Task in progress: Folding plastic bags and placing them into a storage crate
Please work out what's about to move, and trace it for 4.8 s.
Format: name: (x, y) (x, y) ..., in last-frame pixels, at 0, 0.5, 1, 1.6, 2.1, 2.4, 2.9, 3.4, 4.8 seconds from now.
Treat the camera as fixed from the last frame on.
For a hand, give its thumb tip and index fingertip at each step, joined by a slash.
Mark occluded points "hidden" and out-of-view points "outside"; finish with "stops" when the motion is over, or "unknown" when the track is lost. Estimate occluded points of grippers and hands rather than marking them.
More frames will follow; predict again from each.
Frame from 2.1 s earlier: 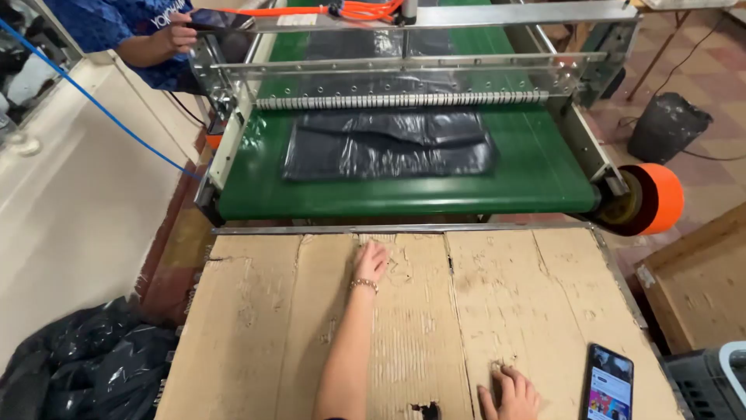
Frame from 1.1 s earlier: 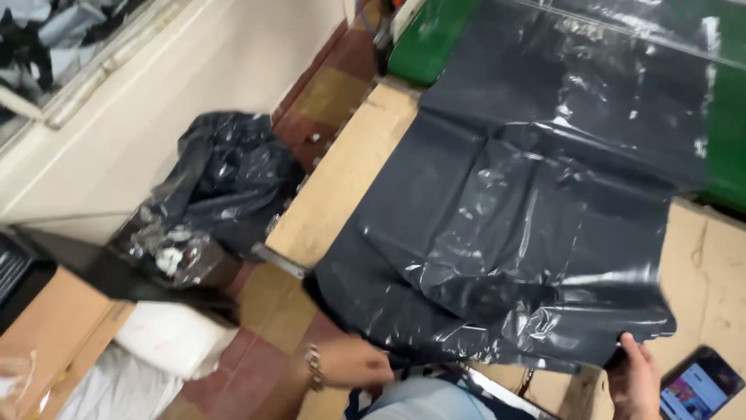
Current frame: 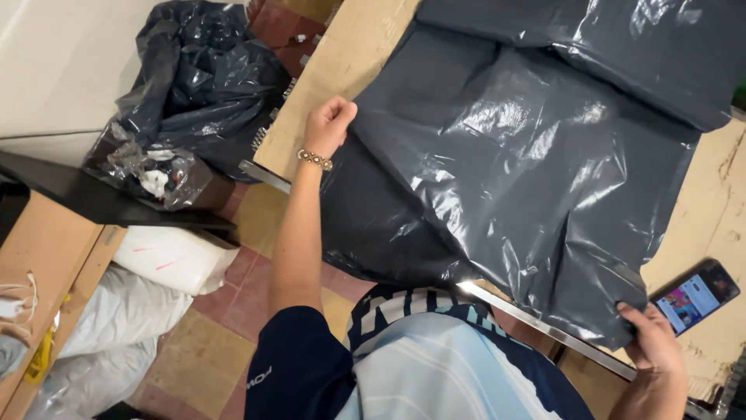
black plastic bag: (536, 128) (540, 123) (543, 124) (587, 129) (627, 194) (618, 68) (585, 62) (571, 99) (525, 105)
left hand: (355, 106)/(347, 116) (362, 159)/(354, 147) (353, 165)/(325, 168) (353, 164)/(342, 151) (265, 152)/(272, 120) outside (388, 91)/(375, 91) (357, 113)/(350, 121) (517, 69)/(521, 39)
right hand: (618, 304)/(617, 295) (622, 286)/(622, 284) (638, 243)/(631, 238) (686, 283)/(675, 278) outside outside (655, 201)/(651, 220) (658, 239)/(666, 249) (666, 72)/(708, 77)

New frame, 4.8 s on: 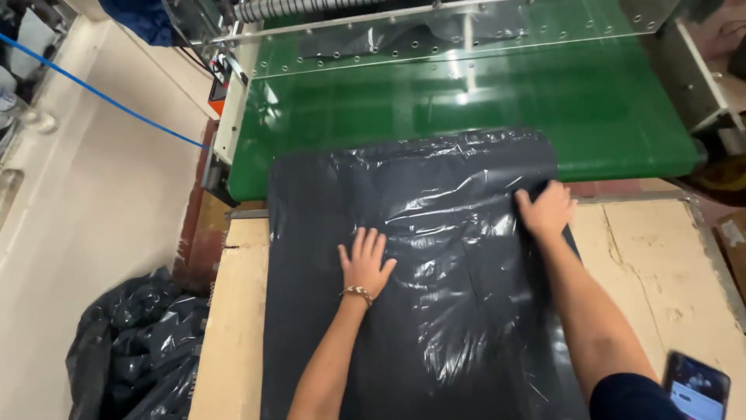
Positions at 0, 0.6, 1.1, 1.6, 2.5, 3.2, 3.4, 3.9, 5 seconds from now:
black plastic bag: (420, 286) (434, 319) (435, 330) (436, 338) (435, 362) (442, 369) (441, 364) (442, 374) (501, 363)
left hand: (394, 261)/(383, 235) (350, 255)/(341, 227) (261, 274)/(261, 255) (327, 253)/(323, 230) outside/(308, 418) (442, 357)/(434, 320) (379, 353)/(354, 315) outside (431, 354)/(416, 355)
right hand: (518, 192)/(552, 179) (571, 231)/(573, 216) (581, 249)/(570, 246) (502, 243)/(507, 217) outside/(579, 417) (419, 360)/(436, 316) (483, 336)/(506, 295) outside/(385, 416) outside

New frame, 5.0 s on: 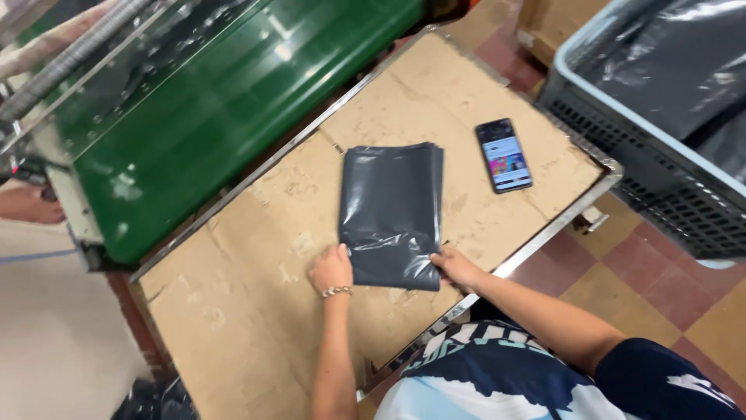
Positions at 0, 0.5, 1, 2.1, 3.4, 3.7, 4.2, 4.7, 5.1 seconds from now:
black plastic bag: (393, 216) (408, 210) (693, 87) outside outside stops
left hand: (342, 245)/(336, 255) (384, 208)/(373, 210) (646, 105)/(639, 108) outside (539, 213)/(558, 203) (430, 270)/(478, 250) (354, 333)/(401, 298) (338, 322)/(351, 288) (316, 303)/(312, 299)
right hand: (427, 256)/(425, 258) (439, 246)/(436, 244) outside/(737, 89) outside (569, 228)/(551, 217) (493, 273)/(466, 261) (386, 323)/(398, 310) (397, 254)/(400, 246) (416, 238)/(415, 215)

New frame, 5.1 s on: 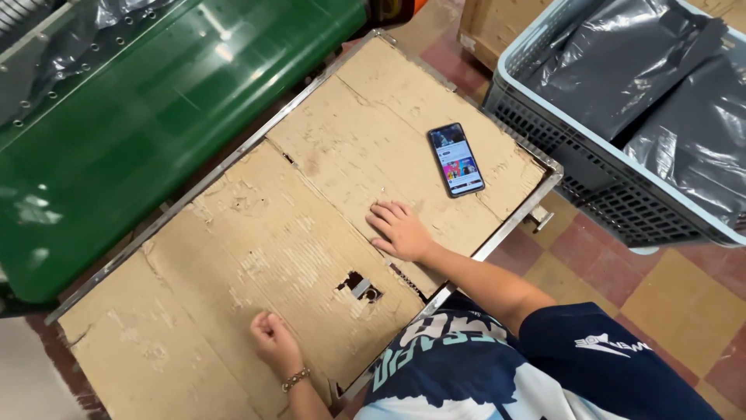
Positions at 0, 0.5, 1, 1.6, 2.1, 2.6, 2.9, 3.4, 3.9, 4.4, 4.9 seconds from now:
black plastic bag: hidden hidden hidden (165, 114) (210, 199) (284, 246) (283, 255) (297, 265) (301, 253) (285, 258) (363, 346)
left hand: (270, 317)/(265, 314) (274, 313)/(274, 311) (221, 240)/(227, 241) (163, 209)/(187, 196) (195, 312)/(212, 270) outside outside outside outside outside outside
right hand: (370, 241)/(368, 218) (372, 241)/(370, 218) (372, 242)/(369, 218) (369, 242)/(364, 217) (373, 150)/(355, 162) (431, 235)/(437, 203) (407, 219)/(412, 199) (427, 227)/(432, 228) (468, 241)/(473, 234) (454, 278)/(458, 258) (604, 200)/(575, 194)

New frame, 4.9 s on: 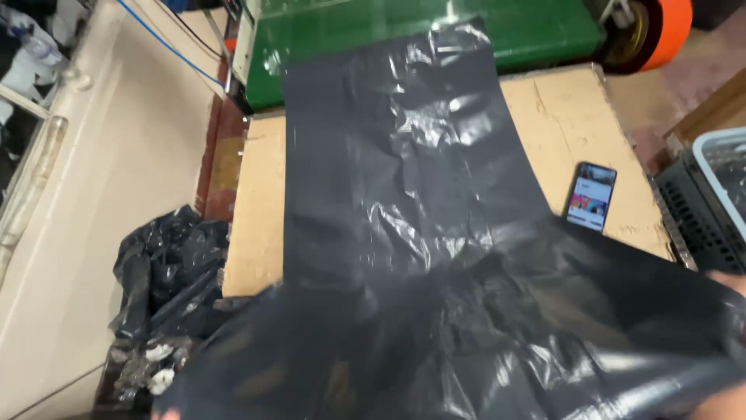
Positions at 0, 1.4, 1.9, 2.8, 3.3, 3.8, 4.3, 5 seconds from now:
black plastic bag: (420, 251) (404, 160) (408, 153) (406, 143) (401, 139) (398, 165) (401, 158) (416, 186)
left hand: (216, 394)/(214, 381) (345, 229)/(329, 222) (448, 235)/(433, 206) (411, 204)/(404, 174) (404, 176)/(401, 148) (385, 148)/(378, 126) (317, 115)/(350, 120) (299, 151)/(284, 144)
right hand: (719, 286)/(691, 272) (598, 225)/(608, 212) (618, 195)/(614, 174) (475, 206)/(481, 178) (424, 174)/(424, 150) (470, 90)/(496, 72) (482, 75)/(489, 68) (522, 122)/(505, 113)

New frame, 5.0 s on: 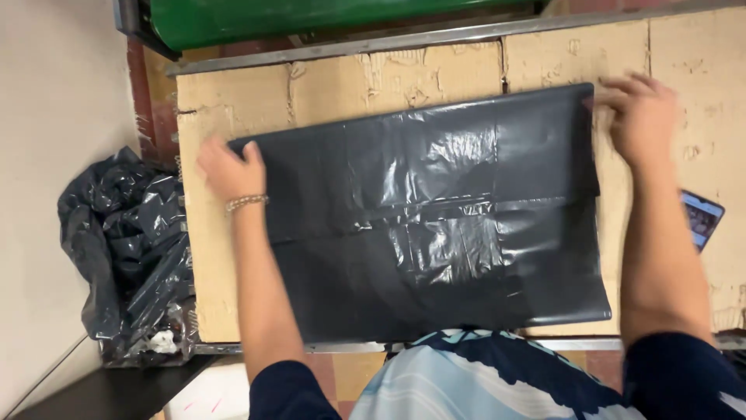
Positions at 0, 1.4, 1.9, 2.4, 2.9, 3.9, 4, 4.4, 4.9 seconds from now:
black plastic bag: (431, 222) (431, 245) (410, 237) (415, 240) (415, 240) (405, 235) (406, 236) (426, 238) (478, 232)
left hand: (257, 146)/(231, 135) (353, 291)/(353, 264) (409, 257)/(395, 230) (423, 256)/(405, 227) (425, 257)/(406, 227) (335, 231)/(301, 196) (318, 258)/(282, 224) (345, 318)/(339, 316) (392, 243)/(398, 250)
right hand: (601, 120)/(577, 103) (474, 309)/(478, 273) (609, 285)/(612, 267) (686, 234)/(703, 214) (688, 232)/(702, 213) (483, 209)/(510, 166) (521, 204)/(557, 165) (374, 324)/(367, 296) (492, 301)/(476, 295)

